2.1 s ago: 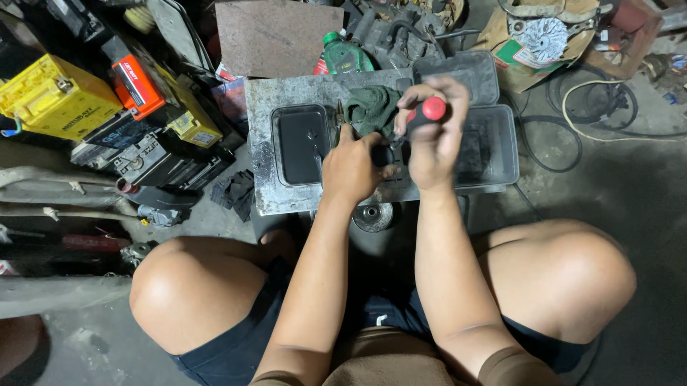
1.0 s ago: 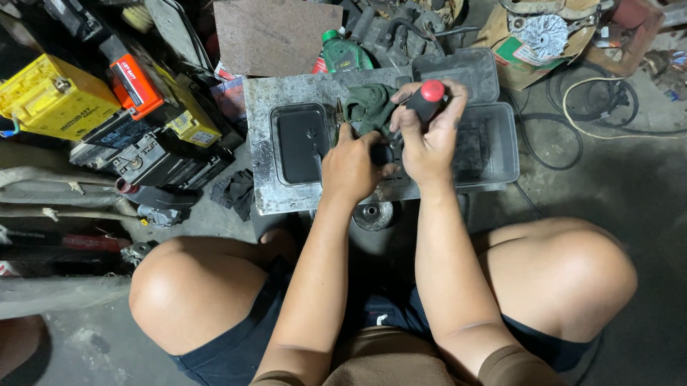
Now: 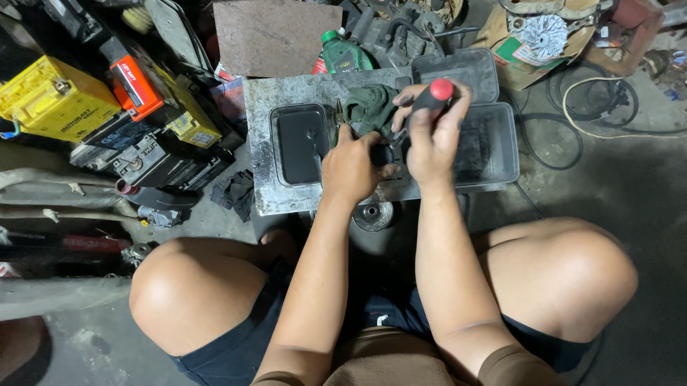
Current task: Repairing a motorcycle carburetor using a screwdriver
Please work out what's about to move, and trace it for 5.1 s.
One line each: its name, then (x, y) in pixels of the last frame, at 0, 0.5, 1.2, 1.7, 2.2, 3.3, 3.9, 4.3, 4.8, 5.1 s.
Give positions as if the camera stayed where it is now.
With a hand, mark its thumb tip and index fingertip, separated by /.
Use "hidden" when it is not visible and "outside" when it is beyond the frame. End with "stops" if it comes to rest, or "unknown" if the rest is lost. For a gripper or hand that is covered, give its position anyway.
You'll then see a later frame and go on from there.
red and black screwdriver: (423, 109) (422, 110) (445, 103) (411, 129) (410, 133) (412, 124) (410, 121) (404, 125) (403, 128) (400, 130)
left hand: (391, 170)/(382, 144) (392, 171)/(382, 145) (393, 171)/(383, 147) (393, 171)/(385, 146) (393, 172)/(382, 142) (394, 172)/(382, 144) (397, 163)/(373, 140) (400, 161)/(374, 141) (382, 159)/(379, 139) (382, 164)/(384, 142)
right hand: (430, 111)/(431, 83) (451, 115)/(419, 87) (418, 103)/(411, 100) (392, 154)/(405, 148) (396, 153)/(403, 144) (401, 141)/(410, 139) (395, 141)/(405, 139) (388, 148)/(405, 140) (392, 147)/(396, 138) (391, 143)/(397, 136)

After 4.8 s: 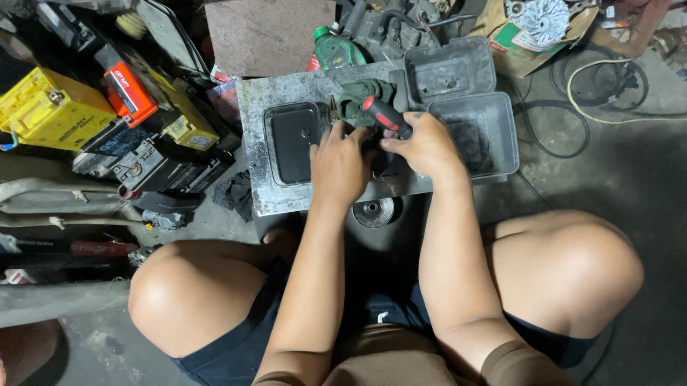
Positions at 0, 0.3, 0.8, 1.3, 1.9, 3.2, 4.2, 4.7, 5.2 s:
red and black screwdriver: (395, 123) (392, 125) (392, 125) (413, 112) (421, 121) (414, 128) (411, 130) (406, 127) (407, 134)
right hand: (384, 143)/(389, 134) (383, 139)/(389, 132) (382, 140)/(387, 128) (389, 118)/(404, 131) (392, 114)/(397, 138) (420, 112)/(401, 122) (416, 111)/(401, 117) (428, 105)/(414, 103) (424, 107)/(411, 115)

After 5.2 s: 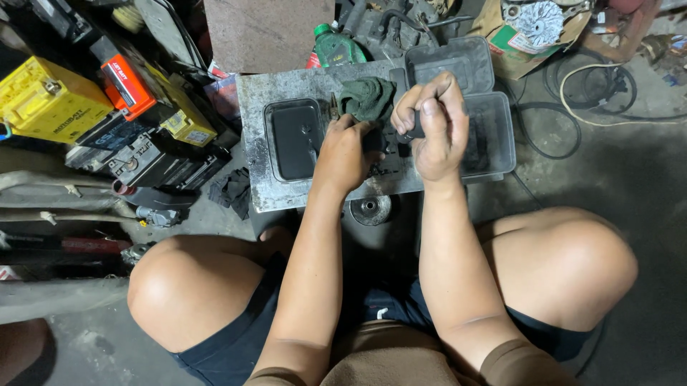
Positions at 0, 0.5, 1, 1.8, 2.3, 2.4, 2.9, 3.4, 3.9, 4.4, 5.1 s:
right hand: (433, 99)/(419, 107) (427, 99)/(421, 109) (407, 114)/(416, 109) (445, 97)/(398, 99) (450, 103)/(434, 97) (451, 102)/(440, 97) (465, 97)/(427, 106) (465, 103)/(428, 98) (433, 103)/(437, 101) (428, 104)/(430, 96) (439, 100)/(421, 94)

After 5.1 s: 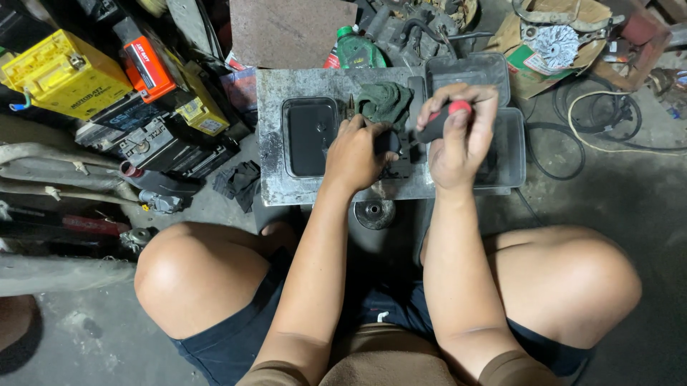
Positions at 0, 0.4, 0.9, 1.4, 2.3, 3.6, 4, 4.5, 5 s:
right hand: (471, 108)/(451, 101) (477, 110)/(447, 102) (489, 114)/(461, 94) (489, 114)/(450, 111) (487, 122)/(451, 102) (487, 120)/(445, 97) (473, 119)/(441, 86) (408, 119)/(416, 101) (398, 123)/(397, 126)

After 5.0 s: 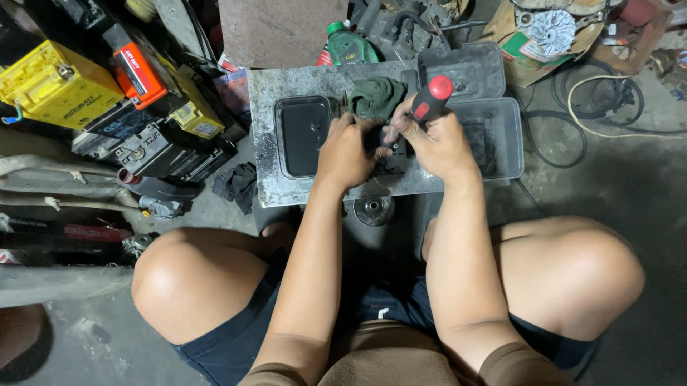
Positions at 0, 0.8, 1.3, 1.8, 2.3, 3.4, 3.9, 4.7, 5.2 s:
red and black screwdriver: (422, 110) (406, 122) (406, 120) (421, 113) (424, 116) (407, 126) (414, 108) stops
left hand: (386, 150)/(381, 122) (387, 150)/(382, 123) (386, 150)/(381, 122) (389, 150)/(382, 121) (391, 149)/(381, 121) (391, 151)/(383, 121) (390, 150)/(381, 122) (395, 143)/(382, 115) (397, 141)/(383, 110)
right hand: (388, 119)/(387, 121) (393, 150)/(400, 145) (393, 149)/(400, 144) (404, 137)/(411, 135) (410, 136)/(414, 134) (407, 154)/(414, 134) (392, 157)/(393, 135) (385, 148)/(386, 120) (387, 142)/(389, 120)

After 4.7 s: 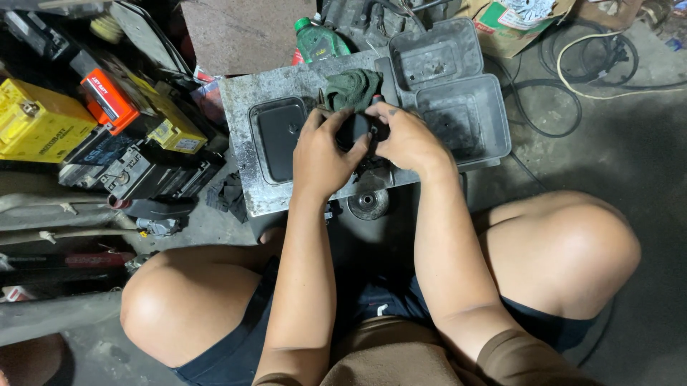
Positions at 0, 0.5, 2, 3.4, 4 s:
metal carburetor body: (369, 154) (369, 154) (360, 153) (353, 150) (353, 150)
round black carburetor cap: (353, 130) (353, 128) (337, 110) (274, 119) (273, 117)
left hand: (369, 140)/(352, 113) (369, 138)/(352, 108) (353, 116)/(308, 118) (256, 108)/(260, 121) (258, 108)/(261, 115)
right hand: (362, 145)/(361, 115) (364, 138)/(364, 116) (354, 140)/(356, 130) stops

